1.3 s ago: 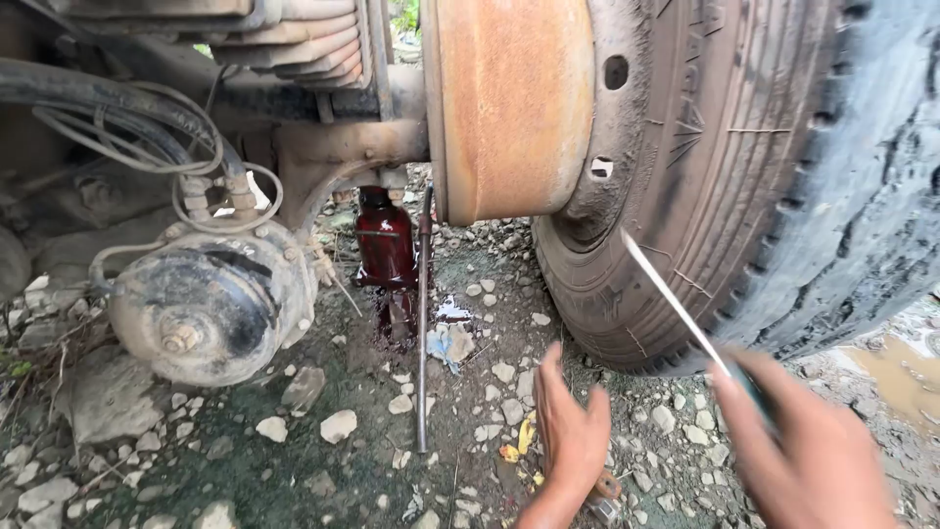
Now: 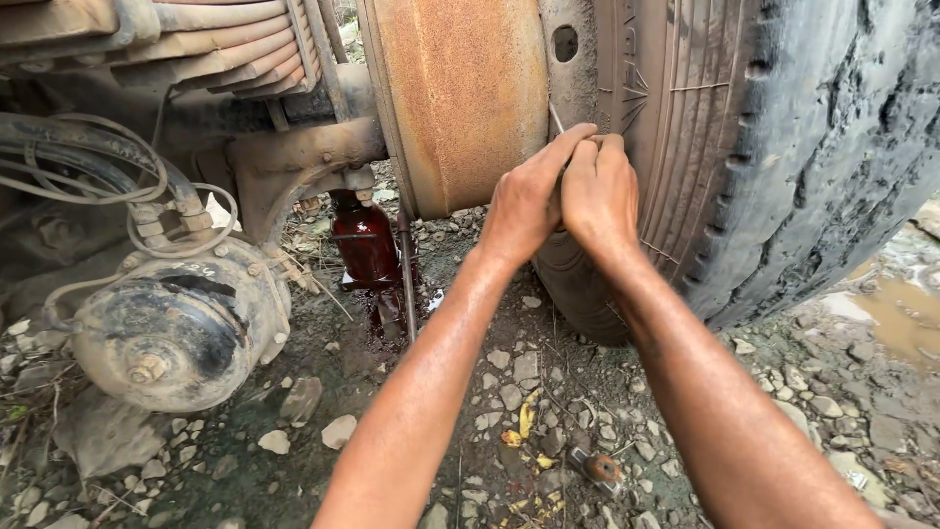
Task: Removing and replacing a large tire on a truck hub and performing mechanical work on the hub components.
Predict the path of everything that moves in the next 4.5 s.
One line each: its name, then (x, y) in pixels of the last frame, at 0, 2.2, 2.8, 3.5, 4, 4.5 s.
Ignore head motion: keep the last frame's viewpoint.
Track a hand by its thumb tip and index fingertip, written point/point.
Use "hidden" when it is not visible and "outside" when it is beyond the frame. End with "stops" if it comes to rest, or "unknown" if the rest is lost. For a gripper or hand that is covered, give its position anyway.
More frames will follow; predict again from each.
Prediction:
green-handled screwdriver: (567, 137) (602, 122) (615, 109) (594, 126) (602, 140) (605, 143)
orange-handled sledgehammer: (599, 470) (691, 426) (695, 250) (720, 216) (726, 214) (694, 255)
left hand: (569, 179)/(585, 121) (614, 133)/(615, 92) (610, 129)/(619, 89) (586, 138)/(605, 105) (593, 148)/(612, 125) (596, 150)/(617, 121)
right hand: (591, 139)/(594, 147) (692, 458)/(693, 421) (685, 296)/(647, 309) (691, 250)/(663, 270) (687, 266)/(647, 304) (686, 276)/(638, 303)

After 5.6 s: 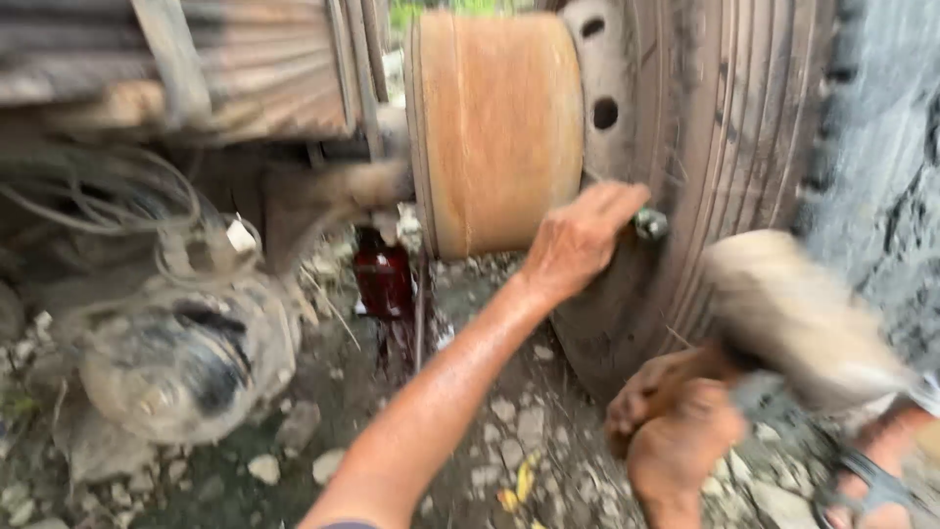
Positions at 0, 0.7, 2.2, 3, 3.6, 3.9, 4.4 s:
orange-handled sledgehammer: (742, 357) (928, 459) (662, 292) (929, 505) (859, 507) (726, 334) (770, 346)
right hand: (670, 369)/(651, 390) (863, 425)/(753, 392) (642, 326)/(622, 333) (879, 503)/(754, 407) (671, 336)/(642, 354) (691, 366)/(643, 379) (718, 368)/(667, 375)

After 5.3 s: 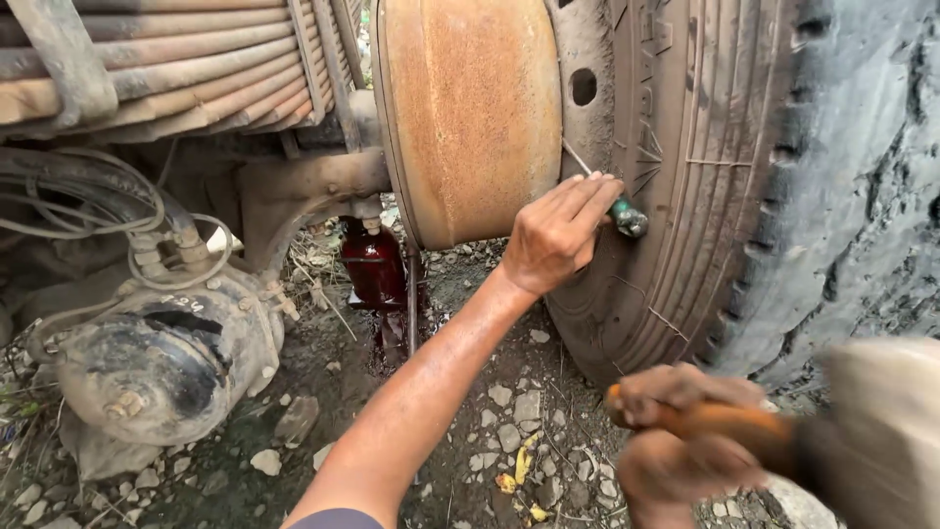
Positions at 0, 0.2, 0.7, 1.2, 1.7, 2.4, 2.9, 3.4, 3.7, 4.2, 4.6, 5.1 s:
green-handled screwdriver: (607, 195) (603, 191) (606, 195) (603, 203) (602, 196) (601, 197) (600, 194) (601, 210) (605, 209) (606, 174) stops
orange-handled sledgehammer: (793, 445) (648, 293) (624, 317) (637, 316) (708, 369) (707, 351) (619, 322) (651, 317) (725, 385) (704, 335) (647, 277) (644, 284)
left hand: (600, 206)/(613, 179) (600, 208)/(610, 180) (603, 212)/(612, 181) (601, 211)/(611, 182) (597, 208)/(608, 181) (595, 215)/(600, 186) (594, 202)/(592, 181) (592, 214)/(594, 192) (602, 236)/(597, 197) (609, 191)/(606, 161) (600, 186)/(603, 164) (597, 190)/(599, 161)
right hand: (664, 388)/(651, 377) (619, 323)/(600, 354) (614, 338)/(587, 371) (628, 346)/(598, 363) (626, 353)/(603, 372) (687, 379)/(635, 381) (606, 354)/(584, 372) (630, 339)/(601, 366) (687, 404)/(647, 381) (651, 369)/(632, 370) (623, 325)/(606, 345) (624, 316)/(606, 344)

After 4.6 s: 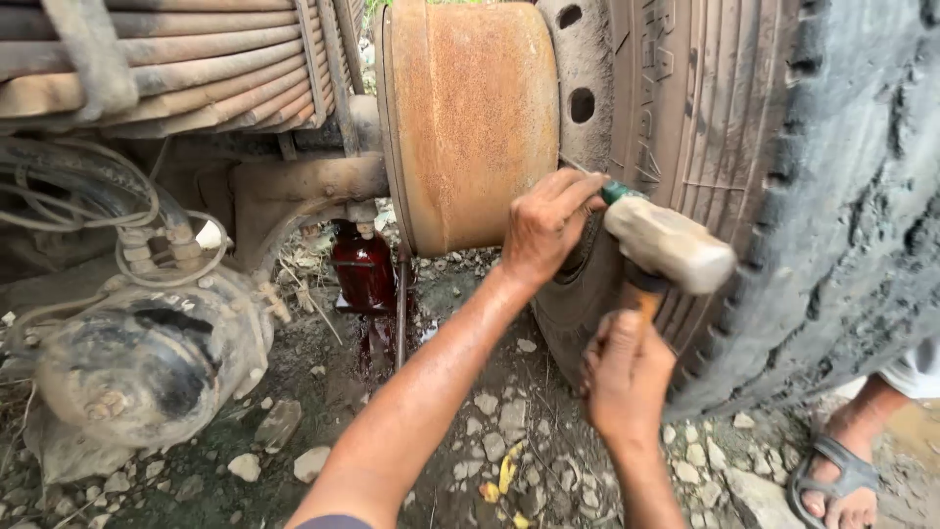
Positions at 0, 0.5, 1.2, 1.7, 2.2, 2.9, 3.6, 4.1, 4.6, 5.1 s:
green-handled screwdriver: (604, 185) (603, 181) (599, 185) (603, 187) (599, 186) (599, 202) (603, 200) (603, 194) (600, 203) (604, 207)
orange-handled sledgehammer: (643, 287) (640, 293) (715, 294) (705, 302) (642, 290) (802, 446) (761, 460) (763, 444) (773, 453) (727, 398)
right hand: (619, 332)/(602, 351) (621, 324)/(603, 351) (677, 325)/(643, 346) (659, 341)/(641, 357) (633, 329)/(606, 359) (698, 373)/(652, 384) (693, 368)/(679, 388) (678, 438)/(660, 417) (675, 408)/(672, 387) (677, 395)/(645, 380)

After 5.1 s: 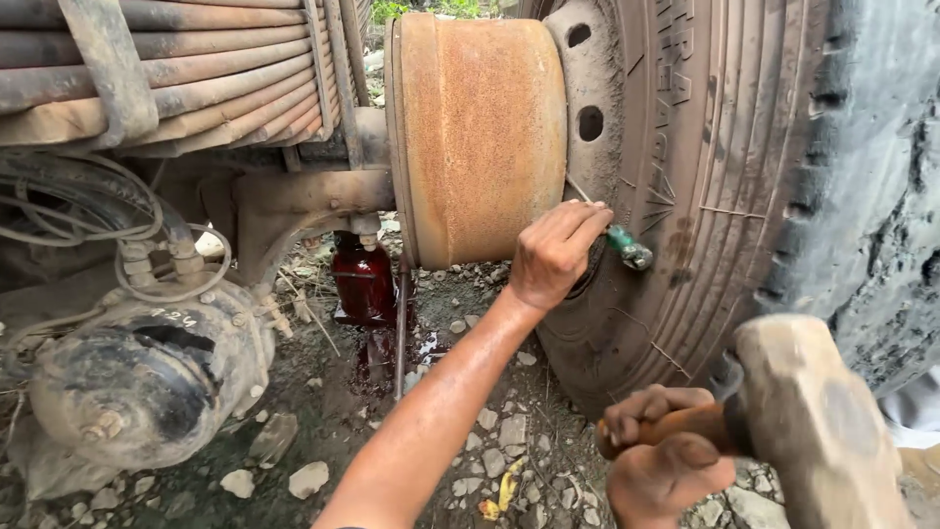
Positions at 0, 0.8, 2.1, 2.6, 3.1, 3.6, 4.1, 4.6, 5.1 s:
orange-handled sledgehammer: (734, 426) (800, 507) (646, 335) (628, 347) (697, 384) outside outside outside outside
left hand: (592, 220)/(605, 210) (588, 224)/(603, 212) (586, 224)/(606, 212) (587, 225)/(599, 215) (583, 234)/(583, 226) (590, 219)/(601, 212) stops
right hand: (685, 422)/(651, 404) (739, 466)/(733, 479) (626, 355)/(603, 385) (614, 360)/(606, 373) (669, 409)/(629, 407) outside/(695, 479) (695, 427)/(639, 418) outside/(665, 471) (684, 422)/(635, 408)

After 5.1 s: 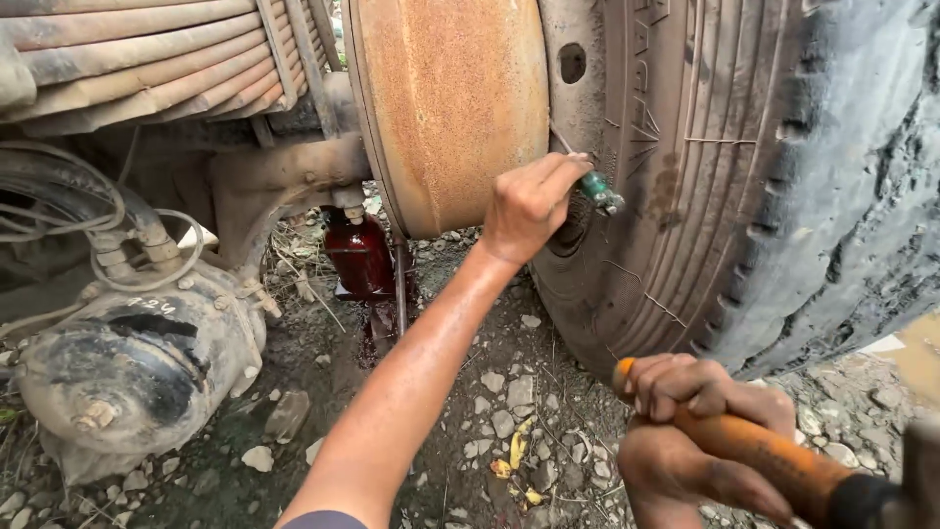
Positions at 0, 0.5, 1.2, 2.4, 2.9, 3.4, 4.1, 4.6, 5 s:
green-handled screwdriver: (586, 175) (578, 174) (577, 176) (579, 174) (582, 205) (585, 168) (587, 169) (573, 181) (557, 173)
orange-handled sledgehammer: (808, 478) (794, 493) (629, 271) (668, 334) (714, 352) (760, 367) (784, 373) (894, 411) outside
left hand: (577, 168)/(585, 164) (566, 166)/(576, 164) (563, 168)/(575, 163) (562, 170)/(576, 162) (570, 217)/(589, 189) (581, 162)/(580, 151) (592, 120)/(576, 160) (586, 174)/(586, 201) (570, 181)/(578, 198)
right hand: (669, 368)/(625, 358) (775, 502)/(667, 428) (616, 297)/(601, 340) (637, 348)/(598, 367) (688, 383)/(639, 376) (731, 393)/(672, 374) (766, 419)/(692, 394) (893, 472)/(752, 420) outside/(789, 443)

